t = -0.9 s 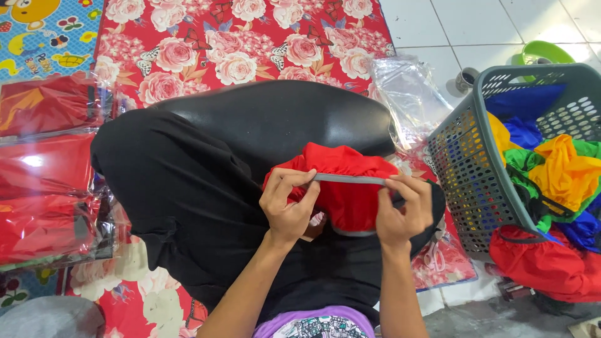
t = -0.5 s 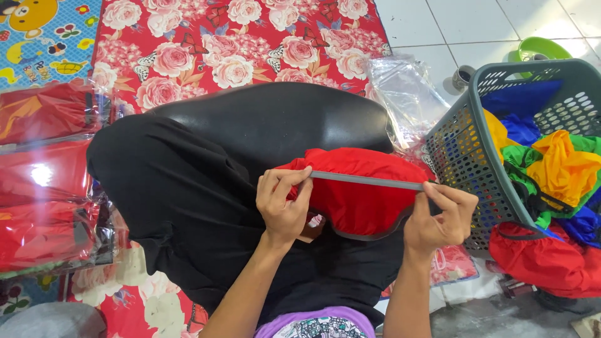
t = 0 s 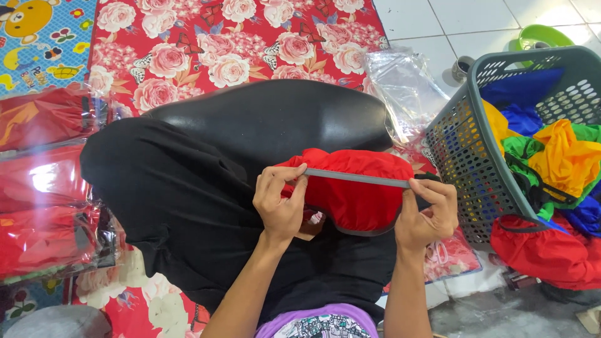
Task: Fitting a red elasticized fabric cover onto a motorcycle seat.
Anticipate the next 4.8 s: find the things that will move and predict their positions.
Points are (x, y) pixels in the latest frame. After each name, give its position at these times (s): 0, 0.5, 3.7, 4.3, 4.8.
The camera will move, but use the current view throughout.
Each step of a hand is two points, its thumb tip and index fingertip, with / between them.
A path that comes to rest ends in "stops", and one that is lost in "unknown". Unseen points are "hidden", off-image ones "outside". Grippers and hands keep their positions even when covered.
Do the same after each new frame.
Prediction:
red fabric seat cover with gray elastic trim: (352, 188) (338, 195) (330, 59) (306, 46) (280, 43)
left hand: (304, 170)/(305, 171) (327, 180)/(332, 183) outside (110, 53)/(81, 2) (91, 14)/(89, 8)
right hand: (407, 178)/(411, 182) (371, 207)/(367, 215) (519, 13)/(515, 10) (435, 61)/(450, 17) (409, 32)/(408, 31)

